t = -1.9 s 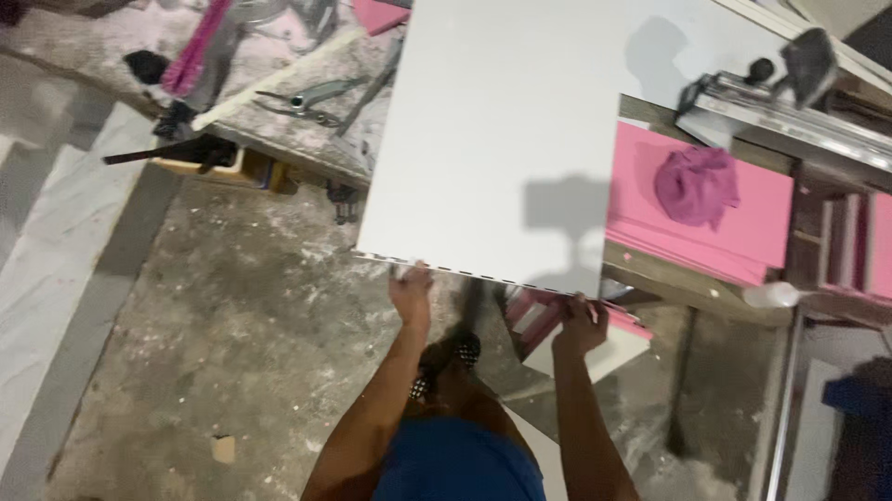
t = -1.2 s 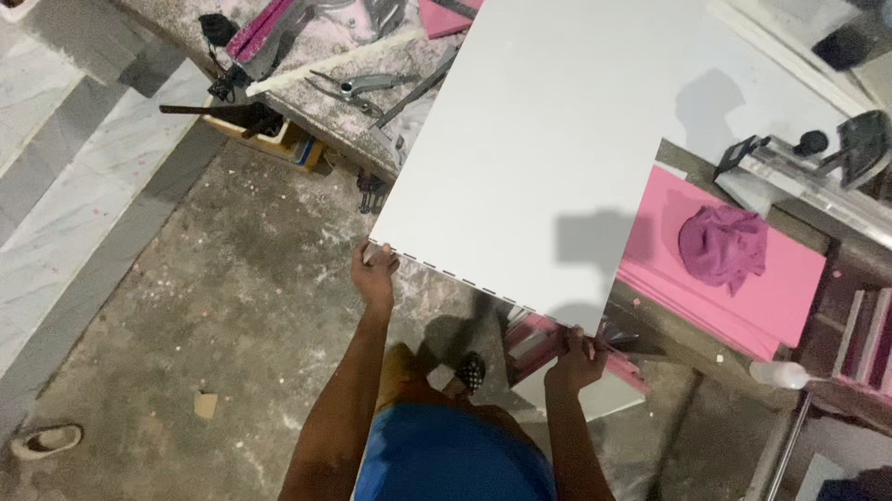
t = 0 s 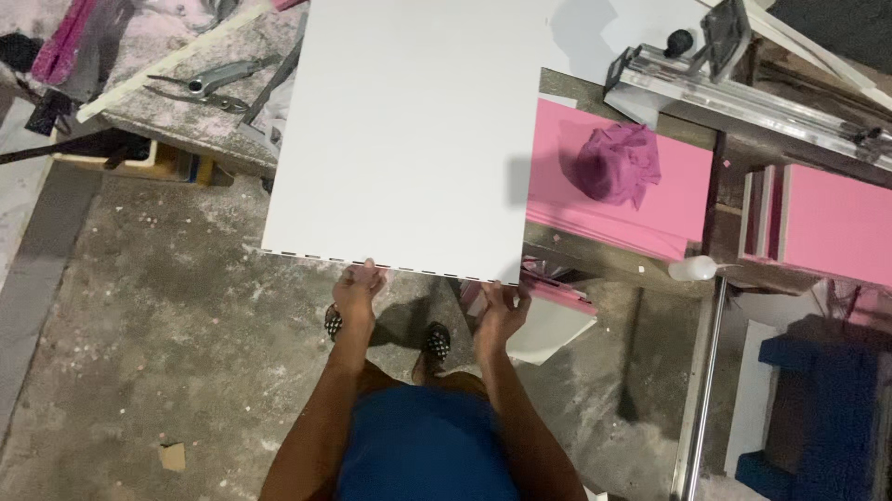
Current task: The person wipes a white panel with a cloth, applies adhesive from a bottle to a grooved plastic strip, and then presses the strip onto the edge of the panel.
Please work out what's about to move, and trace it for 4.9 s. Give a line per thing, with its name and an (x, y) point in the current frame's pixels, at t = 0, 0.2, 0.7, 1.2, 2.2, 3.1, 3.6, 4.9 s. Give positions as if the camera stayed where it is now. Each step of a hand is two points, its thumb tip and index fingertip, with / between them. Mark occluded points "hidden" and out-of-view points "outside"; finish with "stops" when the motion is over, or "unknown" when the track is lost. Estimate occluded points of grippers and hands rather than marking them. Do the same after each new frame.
translucent adhesive bottle: (693, 269) (693, 269) (693, 269) (693, 269) (693, 269) (692, 275) (698, 289) (563, 309)
left hand: (371, 260)/(366, 270) (370, 260)/(364, 276) (381, 264)/(371, 270) (379, 266)/(369, 270) (377, 264)/(365, 271) (489, 290)/(485, 292) (490, 281)/(489, 285) (479, 277)/(479, 284)
right hand: (499, 280)/(515, 287) (495, 279)/(514, 287) (484, 278)/(512, 278) (484, 281)/(519, 279) (500, 289)/(509, 286) (683, 271)/(701, 274) (690, 273)/(709, 289) (551, 321)/(560, 289)

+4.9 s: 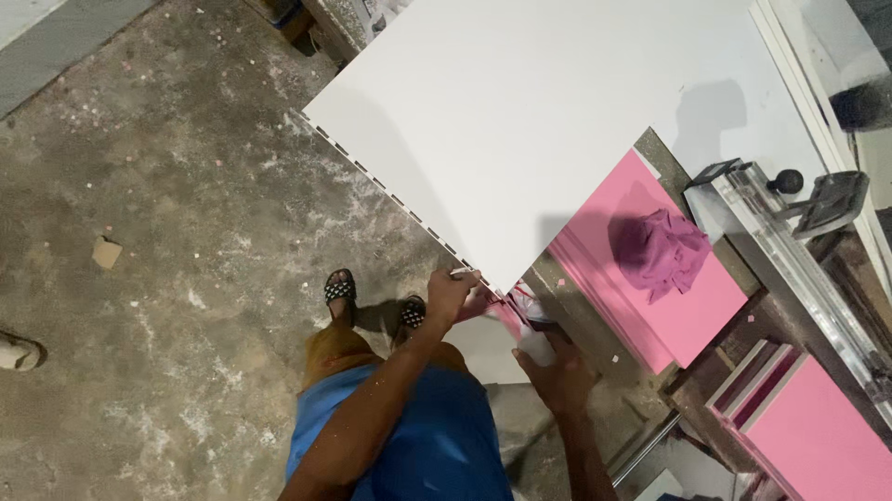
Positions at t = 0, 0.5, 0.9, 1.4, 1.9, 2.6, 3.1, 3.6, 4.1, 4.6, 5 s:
translucent adhesive bottle: (537, 348) (534, 346) (531, 346) (525, 341) (513, 328) (507, 317) (502, 307) (492, 302) (482, 286) (477, 285) (459, 273)
left hand: (478, 272)/(474, 279) (476, 274)/(457, 280) (476, 276)/(470, 267) (465, 263)/(460, 260) (464, 265)/(458, 258) (468, 269)/(464, 264) (472, 273)/(466, 263) (475, 274)/(462, 258) (476, 272)/(463, 251) (480, 271)/(468, 254) (478, 273)/(473, 257)
right hand: (516, 353)/(542, 331) (516, 350)/(533, 326) (506, 348)/(537, 338) (503, 346)/(530, 330) (493, 330)/(519, 313) (489, 325)/(515, 310) (487, 318)/(506, 303) (482, 317)/(507, 304) (475, 299)/(501, 288) (473, 298)/(495, 287) (455, 285)/(479, 274)

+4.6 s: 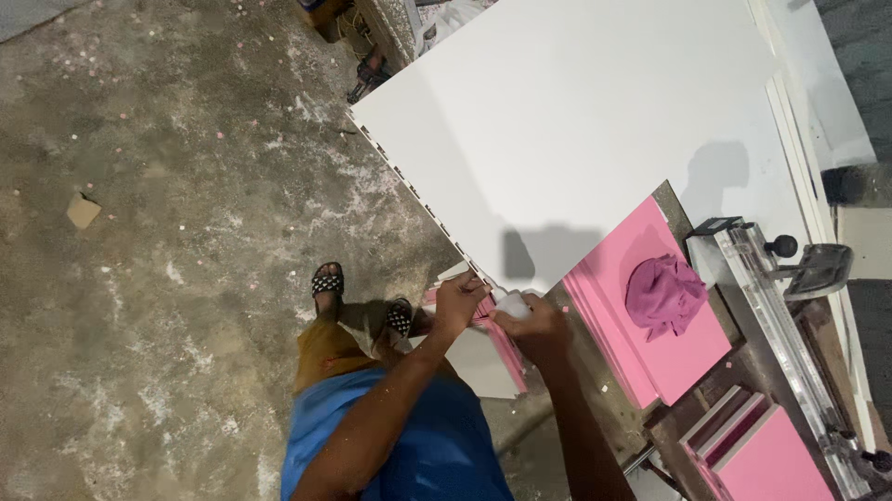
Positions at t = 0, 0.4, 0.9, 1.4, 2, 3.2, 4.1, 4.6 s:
translucent adhesive bottle: (511, 306) (502, 293) (499, 288) (495, 287) (486, 275) (472, 255) (472, 252) (465, 236)
left hand: (493, 287)/(482, 268) (489, 288)/(485, 271) (486, 292)/(486, 275) (482, 295)/(482, 281) (476, 296)/(484, 294) (489, 294)/(489, 286) (487, 289)/(491, 280) (496, 291)/(496, 284)
right hand: (492, 315)/(515, 306) (480, 300)/(502, 292) (476, 295)/(501, 288) (467, 292)/(495, 289) (464, 279)/(493, 270) (448, 259)/(480, 253) (449, 259)/(479, 249) (438, 242)/(470, 233)

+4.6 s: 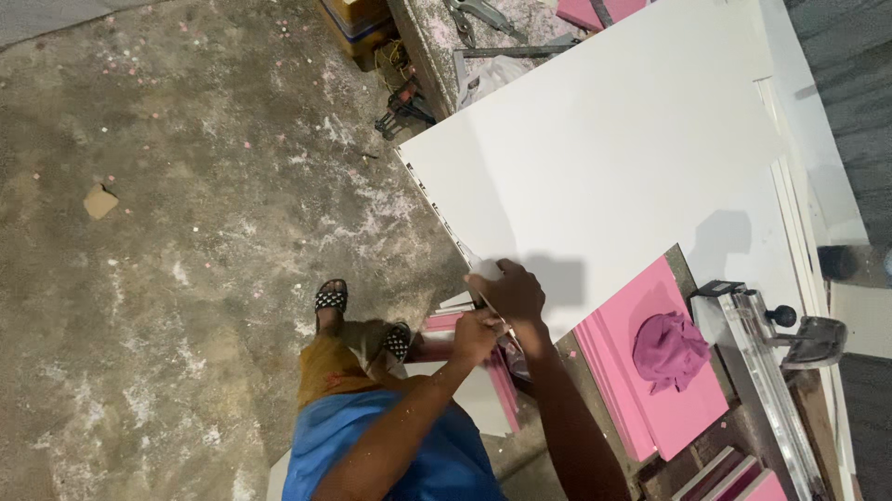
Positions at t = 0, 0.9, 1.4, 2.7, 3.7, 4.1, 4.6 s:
translucent adhesive bottle: (489, 271) (483, 265) (483, 265) (472, 244) (452, 215) (454, 217) (460, 224)
left hand: (508, 326)/(508, 319) (512, 327)/(505, 311) (511, 327)/(503, 313) (511, 325)/(509, 325) (517, 328)/(517, 328) (503, 332)/(506, 329) (487, 315)/(494, 310)
right hand: (465, 275)/(493, 269) (461, 270)/(488, 267) (459, 271)/(488, 268) (450, 250)/(477, 250) (427, 219)/(456, 226) (434, 219)/(462, 231) (435, 227)/(474, 236)

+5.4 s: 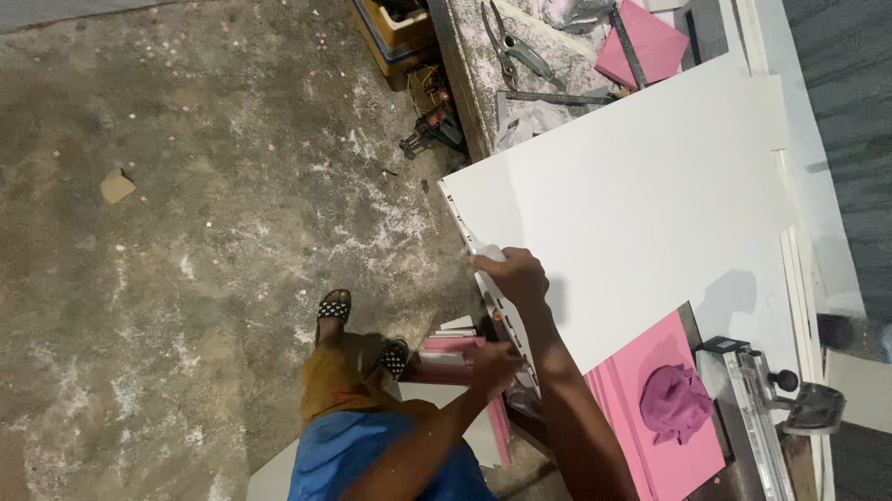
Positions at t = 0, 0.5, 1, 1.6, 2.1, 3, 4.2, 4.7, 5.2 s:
grooved white plastic strip: (489, 289) (489, 290) (489, 289) (492, 290) (475, 288) (472, 283) (481, 290) stops
translucent adhesive bottle: (491, 255) (479, 239) (478, 237) (481, 236) (497, 260) (666, 367) stops
left hand: (533, 367)/(526, 366) (521, 370)/(519, 369) (521, 365)/(519, 368) (524, 377)/(520, 369) (506, 351)/(501, 359) (511, 361)/(505, 359) (512, 362)/(505, 350) (510, 340)/(495, 351) (511, 341)/(502, 345)
right hand: (467, 258)/(498, 269) (459, 243)/(484, 248) (456, 241)/(487, 246) (460, 239)/(490, 245) (477, 265)/(499, 254) (642, 349)/(676, 364) (522, 377)/(559, 365) stops

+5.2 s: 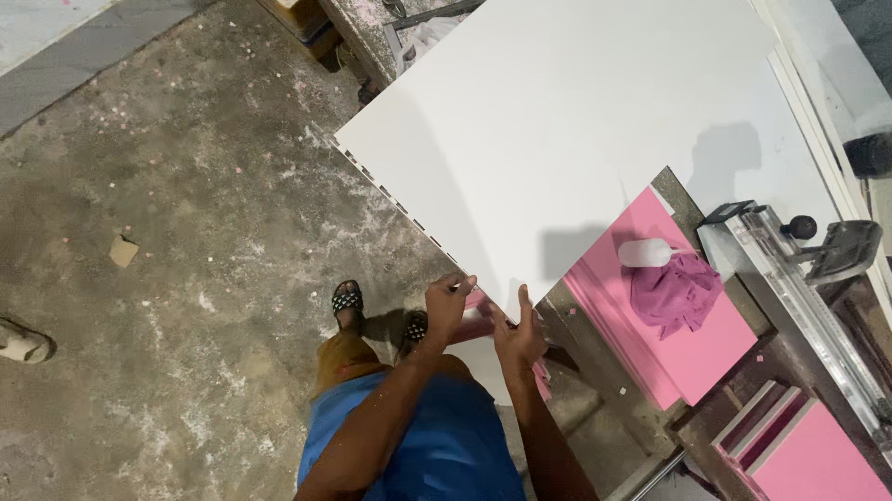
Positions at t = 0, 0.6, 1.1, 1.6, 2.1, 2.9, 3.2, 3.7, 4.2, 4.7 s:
left hand: (475, 277)/(470, 283) (438, 260)/(382, 213) (401, 206)/(369, 139) (346, 155)/(341, 148) (348, 156)/(339, 140) (372, 185)/(344, 143) (373, 184)/(342, 143) (373, 183)/(344, 144) (348, 158)/(343, 146) (342, 156)/(344, 144)
right hand: (488, 305)/(522, 284) (490, 308)/(521, 288) (496, 310)/(530, 292) (509, 320)/(533, 296) (491, 309)/(522, 292) (404, 231)/(445, 195) (399, 221)/(440, 194) (389, 206)/(433, 195) (399, 213)/(438, 200) (391, 209)/(437, 196)

